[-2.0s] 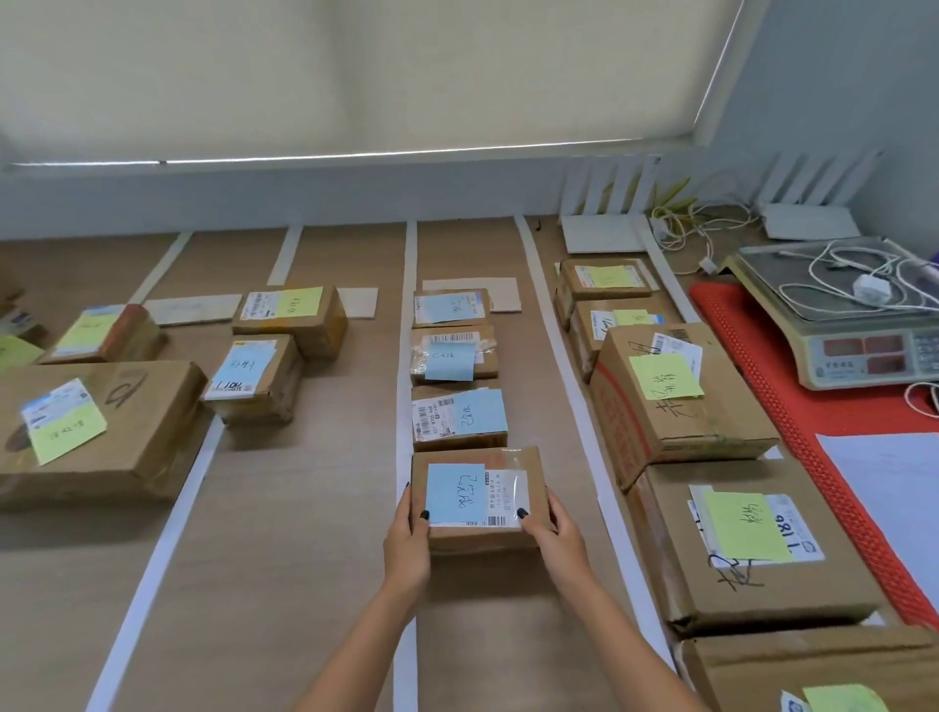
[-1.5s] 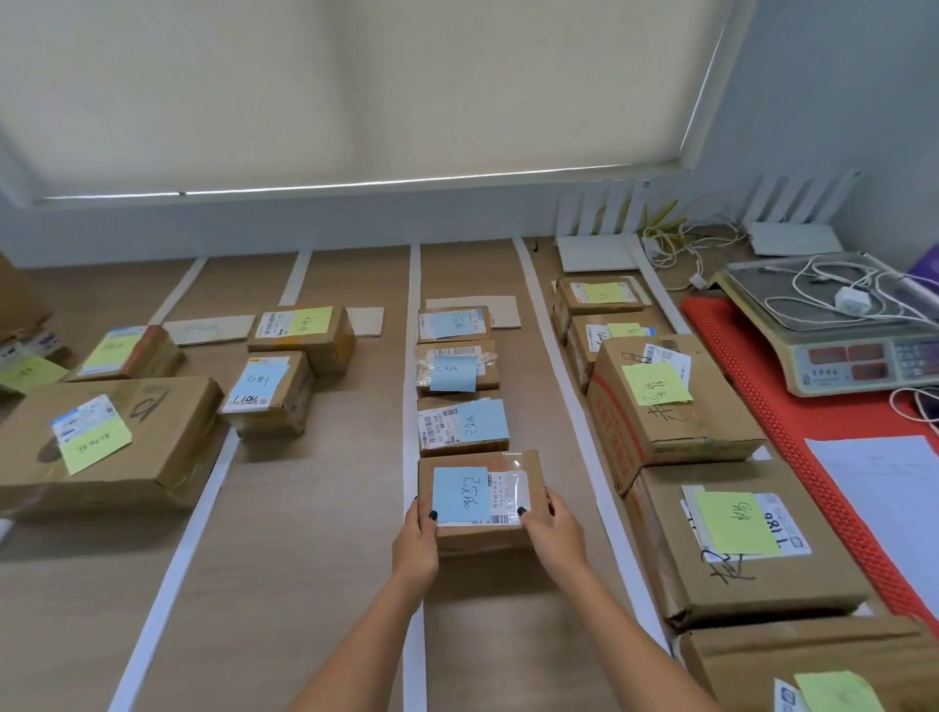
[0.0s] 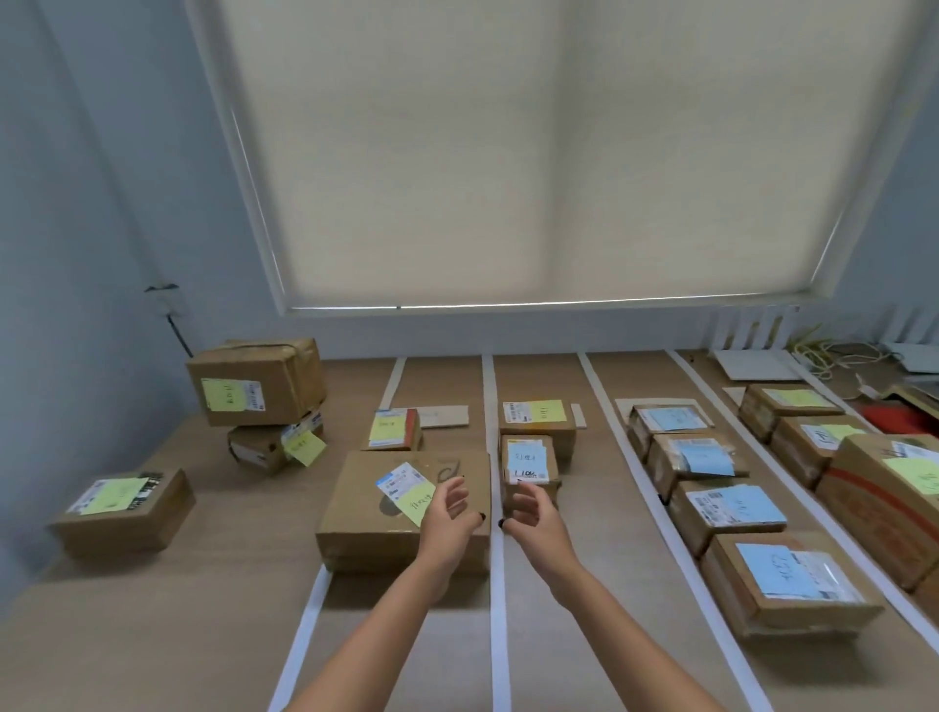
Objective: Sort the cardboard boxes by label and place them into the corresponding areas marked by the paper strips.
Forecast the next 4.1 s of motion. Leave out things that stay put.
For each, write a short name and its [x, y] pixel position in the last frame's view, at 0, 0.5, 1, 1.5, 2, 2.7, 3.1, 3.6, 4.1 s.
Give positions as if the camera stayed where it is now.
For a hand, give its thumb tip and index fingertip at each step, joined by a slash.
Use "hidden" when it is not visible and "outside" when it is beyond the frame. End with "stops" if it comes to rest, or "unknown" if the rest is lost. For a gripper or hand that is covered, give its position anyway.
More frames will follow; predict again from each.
flat cardboard box with green note and black-scribbled label: [125, 512] [125, 512] [125, 512] [125, 512] [125, 508] [161, 474] [223, 473] [316, 515] [350, 553]
left hand: [479, 513]/[464, 479] [416, 532]/[407, 495] [255, 523]/[255, 489] [65, 525]/[78, 492] [71, 509]/[70, 499] [109, 485]/[108, 470] [168, 485]/[166, 468] [257, 526]/[250, 503] [288, 567]/[287, 541]
right hand: [499, 521]/[514, 482] [429, 520]/[446, 482] [268, 512]/[292, 475] [145, 517]/[179, 489] [131, 500]/[158, 486] [177, 480]/[196, 462] [248, 487]/[276, 469] [352, 531]/[374, 506] [391, 573]/[414, 548]

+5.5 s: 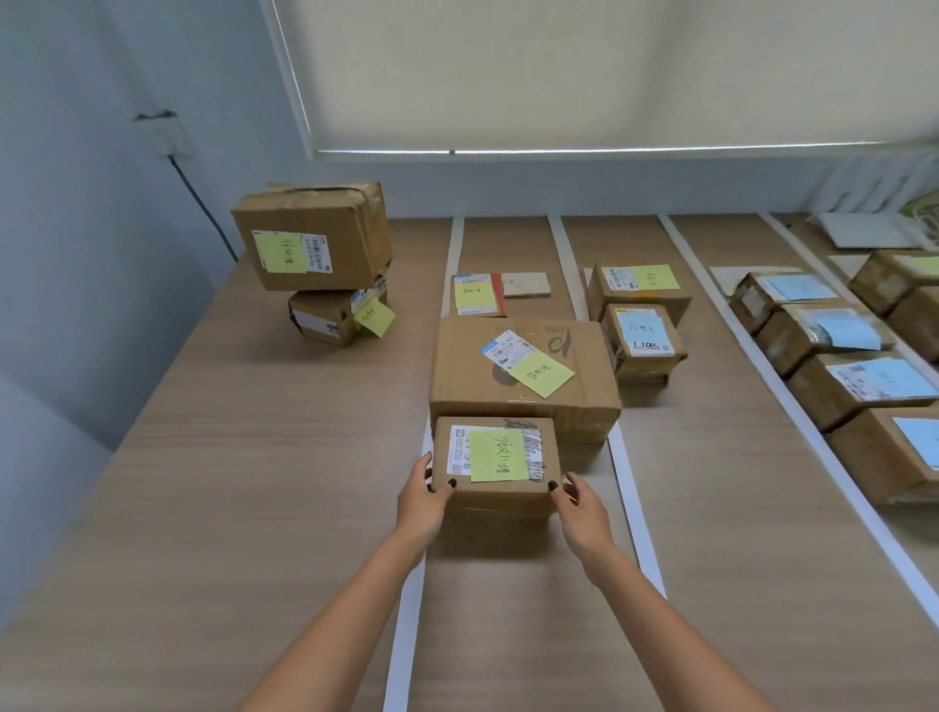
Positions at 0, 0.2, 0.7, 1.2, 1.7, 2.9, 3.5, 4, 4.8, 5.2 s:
large taped cardboard box with green note: [312, 236] [312, 236] [312, 236] [312, 236] [312, 236] [318, 236] [302, 209] [367, 282] [603, 453] [595, 504]
left hand: [448, 479]/[430, 451] [437, 472]/[419, 441] [452, 414]/[439, 364] [400, 400]/[385, 348] [253, 380]/[254, 342] [273, 245]/[259, 233] [258, 230]/[241, 213] [295, 319]/[271, 292] [520, 497]/[491, 453] [495, 493]/[491, 476]
right hand: [555, 485]/[567, 469] [560, 478]/[576, 455] [551, 425]/[564, 376] [488, 417]/[498, 368] [342, 378]/[360, 341] [337, 249]/[381, 223] [314, 236]/[363, 189] [388, 329]/[457, 263] [697, 553]/[768, 438] [745, 560]/[728, 513]

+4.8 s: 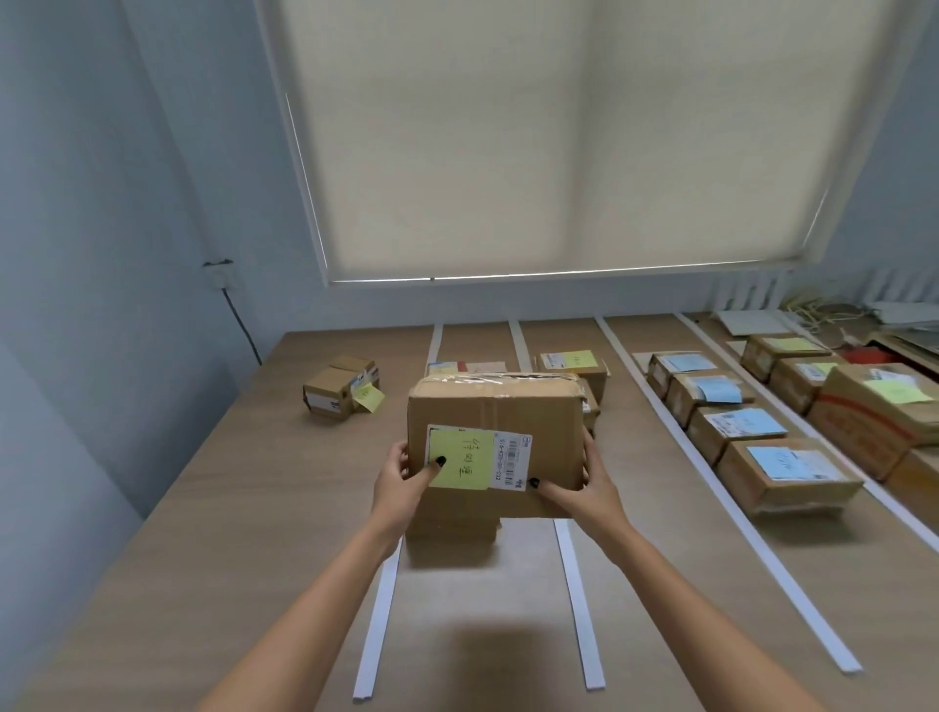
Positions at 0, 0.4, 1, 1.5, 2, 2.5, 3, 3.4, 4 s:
large taped cardboard box with green note: [496, 445] [495, 480] [489, 569] [462, 570] [467, 535] stops
left hand: [437, 460]/[424, 441] [422, 456]/[425, 456] [406, 557]/[408, 554] [390, 600]/[395, 578] [390, 521]/[380, 498] [394, 445]/[390, 413] [332, 422]/[333, 395] [283, 405]/[290, 384] [299, 384]/[296, 376]
right hand: [532, 482]/[575, 421] [561, 486]/[561, 469] [566, 570]/[557, 585] [525, 600]/[519, 570] [523, 545]/[545, 510] [500, 478]/[509, 436] [403, 434]/[412, 399] [336, 415]/[351, 391] [342, 391]/[357, 381]

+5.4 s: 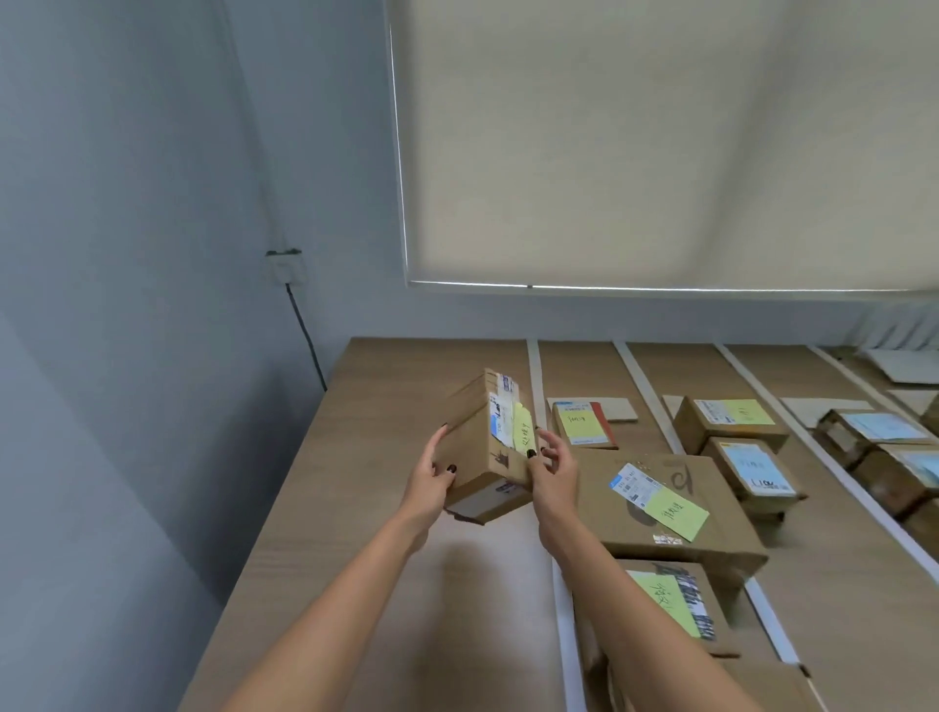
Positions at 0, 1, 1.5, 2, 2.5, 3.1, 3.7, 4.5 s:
small cardboard box with loose yellow-green note: [487, 446] [560, 471] [807, 463] [927, 484] [877, 492] [857, 480] [857, 475] [851, 484]
left hand: [449, 469]/[449, 426] [551, 487]/[535, 450] [820, 492]/[775, 450] outside/[922, 507] [894, 525]/[861, 506] [864, 495]/[841, 481] [864, 495]/[841, 481] [861, 504]/[838, 492]
right hand: [531, 453]/[534, 430] [574, 485]/[599, 442] [848, 504]/[848, 467] outside [938, 529]/[925, 514] [908, 500]/[895, 493] [908, 497]/[893, 489] [907, 506]/[887, 498]

